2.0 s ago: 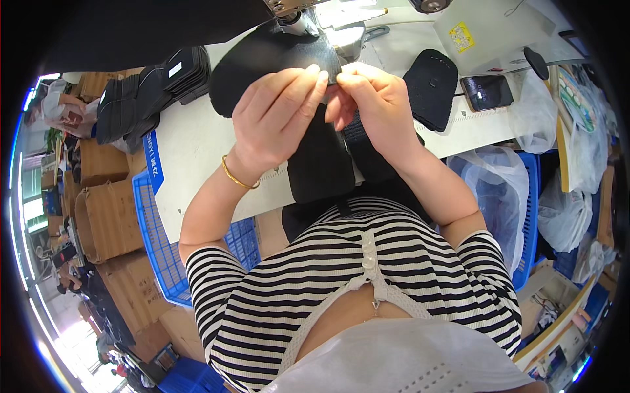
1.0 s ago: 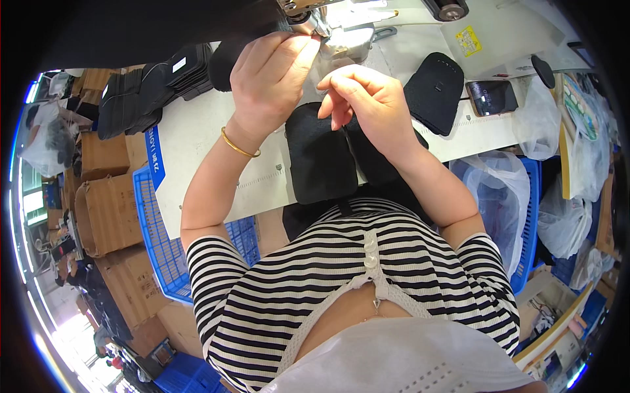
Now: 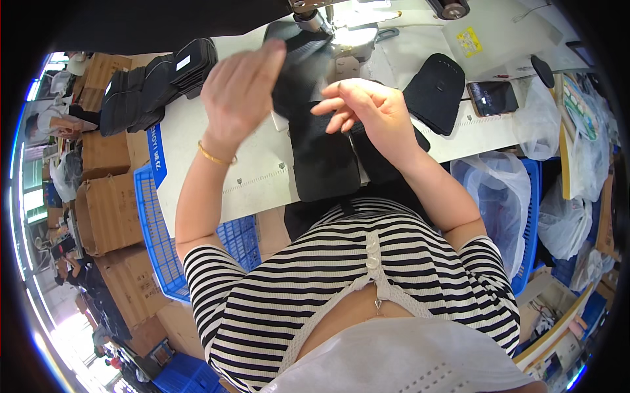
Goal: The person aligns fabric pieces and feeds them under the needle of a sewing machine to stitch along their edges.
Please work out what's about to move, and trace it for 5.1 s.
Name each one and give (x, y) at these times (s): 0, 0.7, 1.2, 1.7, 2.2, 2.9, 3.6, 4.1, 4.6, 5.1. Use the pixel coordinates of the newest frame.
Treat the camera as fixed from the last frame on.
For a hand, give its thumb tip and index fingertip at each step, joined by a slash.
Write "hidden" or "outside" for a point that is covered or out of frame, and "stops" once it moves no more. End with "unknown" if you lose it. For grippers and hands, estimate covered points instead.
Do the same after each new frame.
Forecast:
black fabric piece: (299, 74) (299, 60) (308, 58) (309, 68) hidden hidden hidden hidden hidden hidden
black fabric piece: (324, 157) (324, 157) (324, 157) (324, 157) (324, 157) (319, 154) (281, 129) (289, 104) (298, 59) (298, 56)
left hand: (264, 69)/(283, 44) (326, 94)/(340, 69) (321, 68)/(331, 48) (287, 66)/(262, 47) (274, 13)/(263, 17) (338, 151)/(322, 111) (281, 100)/(269, 83) (281, 86)/(266, 69) (289, 25)/(285, 15) (270, 28)/(271, 22)
right hand: (337, 89)/(321, 97) (345, 94)/(336, 97) (347, 70)/(338, 78) (355, 71)/(338, 72) (376, 88)/(366, 87) (387, 123)/(402, 91) (359, 139)/(358, 126) (356, 126)/(355, 117) (350, 71)/(337, 82) (336, 75)/(325, 81)

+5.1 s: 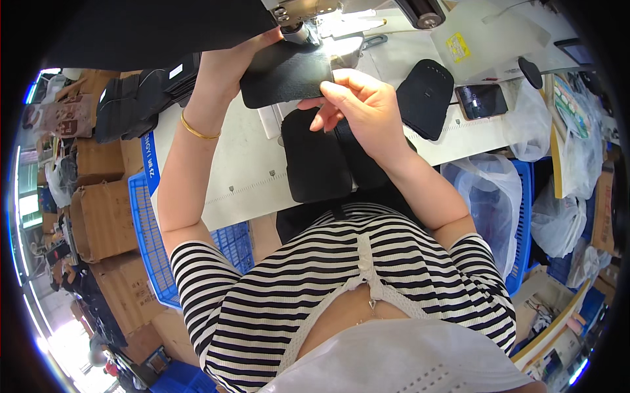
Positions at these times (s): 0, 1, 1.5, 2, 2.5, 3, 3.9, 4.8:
black fabric piece: (285, 69) (290, 69) (279, 64) (280, 60) (293, 61) (290, 57) (273, 47) (285, 75)
left hand: (262, 38)/(262, 32) (301, 102)/(311, 85) (306, 108)/(311, 88) (325, 119)/(324, 84) (305, 104)/(317, 83) (302, 102)/(316, 79) (294, 76)/(310, 54) (271, 91)/(298, 66)
right hand: (324, 85)/(314, 90) (321, 102)/(300, 98) (322, 98)/(305, 95) (336, 98)/(316, 93) (324, 99)/(301, 96) (322, 93)/(299, 92) (308, 81)/(290, 62) (310, 96)/(295, 79)

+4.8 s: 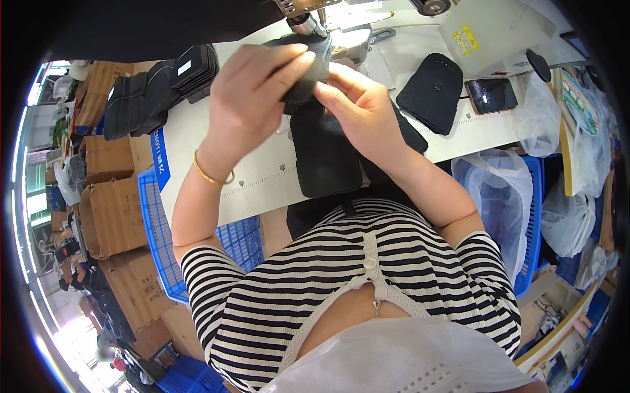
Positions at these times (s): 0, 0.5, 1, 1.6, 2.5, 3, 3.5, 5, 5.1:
black fabric piece: (290, 67) (277, 72) (295, 79) (293, 79) (249, 51) (260, 66) (282, 63) (308, 69) (309, 68)
left hand: (277, 83)/(304, 58) (299, 97)/(320, 66) (314, 118)/(332, 100) (319, 115)/(330, 97) (303, 65)/(310, 46) (306, 59)/(320, 42) (280, 77)/(300, 52) (313, 81)/(307, 65) (303, 82)/(292, 65)
right hand: (317, 87)/(302, 72) (323, 86)/(303, 79) (345, 109)/(329, 113) (347, 103)/(338, 116) (338, 71)/(326, 85) (330, 83)/(322, 96) (312, 88)/(309, 100) (337, 71)/(324, 71) (339, 71)/(324, 68)

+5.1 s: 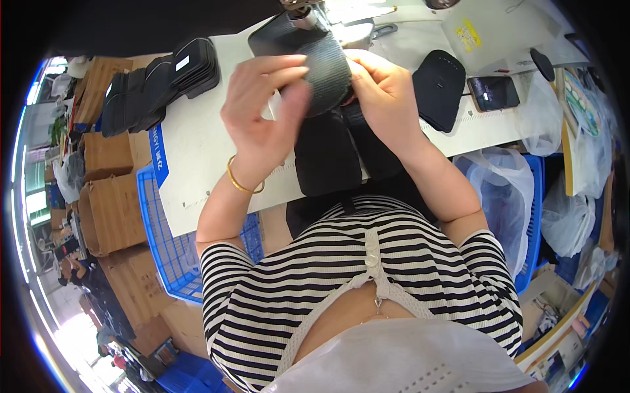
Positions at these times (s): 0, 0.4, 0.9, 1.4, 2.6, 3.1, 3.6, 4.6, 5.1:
black fabric piece: (310, 64) (279, 35) hidden hidden hidden hidden hidden hidden hidden
black fabric piece: (328, 152) (328, 152) (328, 151) (294, 120) (295, 65) (304, 57) (305, 49) (289, 37) (279, 35)
left hand: (304, 77)/(294, 60) (263, 26)/(270, 29) (335, 147)/(301, 106) (300, 114)/(296, 93) (264, 37)/(267, 28) (283, 33)/(251, 15) (315, 83)/(322, 64) (301, 72)/(314, 45) (310, 66)/(315, 46)
right hand: (341, 67)/(325, 64) (350, 71)/(333, 71) (385, 133)/(402, 102) (396, 98)/(393, 81) (346, 67)/(333, 73) (344, 69)/(332, 68) (335, 84)/(314, 75) (318, 67)/(298, 56) (323, 72)/(304, 48)

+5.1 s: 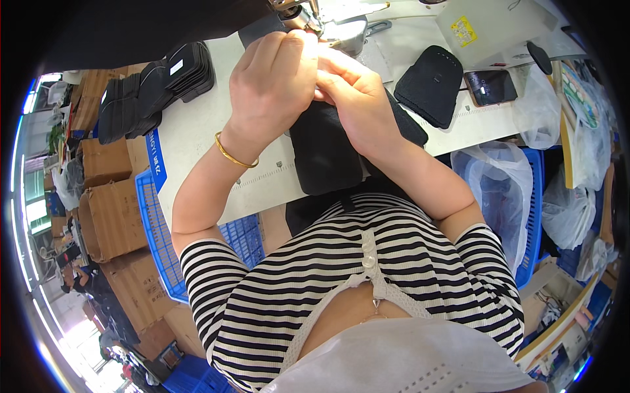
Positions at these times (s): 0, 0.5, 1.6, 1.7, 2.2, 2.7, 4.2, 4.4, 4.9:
black fabric piece: (271, 34) (270, 35) (291, 81) (292, 78) (290, 79) (290, 78) (243, 51) (241, 55) (257, 57)
left hand: (304, 64)/(308, 44) (295, 56)/(301, 36) (332, 125)/(341, 100) (328, 125)/(338, 102) (318, 120)/(338, 102) (321, 120)/(342, 101) (300, 55)/(306, 37) (302, 56)/(307, 38) (306, 59)/(309, 41)
right hand: (317, 70)/(297, 46) (322, 73)/(305, 50) (356, 100)/(342, 104) (354, 98)/(342, 104) (352, 98)/(339, 108) (348, 99)/(341, 108) (340, 64)/(326, 73) (339, 67)/(324, 78) (334, 76)/(321, 86)

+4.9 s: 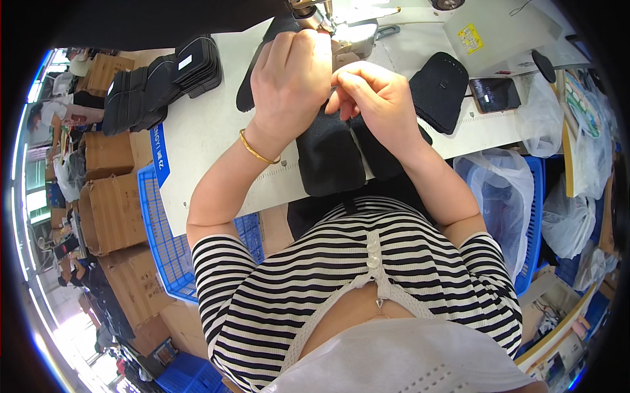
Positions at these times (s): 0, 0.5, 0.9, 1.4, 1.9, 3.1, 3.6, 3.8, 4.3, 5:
black fabric piece: (268, 55) (291, 48) (292, 65) (298, 64) (299, 55) hidden hidden hidden hidden hidden
black fabric piece: (330, 152) (330, 152) (330, 152) (330, 152) (330, 152) (330, 152) (299, 165) (298, 163) (307, 152) (289, 119)
left hand: (316, 59)/(320, 42) (280, 61)/(296, 37) (317, 85)/(331, 62) (326, 95)/(340, 69) (322, 69)/(328, 53) (289, 31)/(262, 27) (341, 140)/(306, 101) (343, 142)/(314, 104) (315, 111)/(312, 96) (285, 91)/(267, 73)
right hand: (343, 77)/(329, 86) (349, 87)/(338, 97) (335, 91)/(335, 96) (344, 81)/(335, 82) (339, 66)/(332, 74) (390, 128)/(404, 93) (395, 122)/(405, 89) (397, 114)/(407, 90) (366, 102)/(356, 93) (363, 127)/(357, 116)

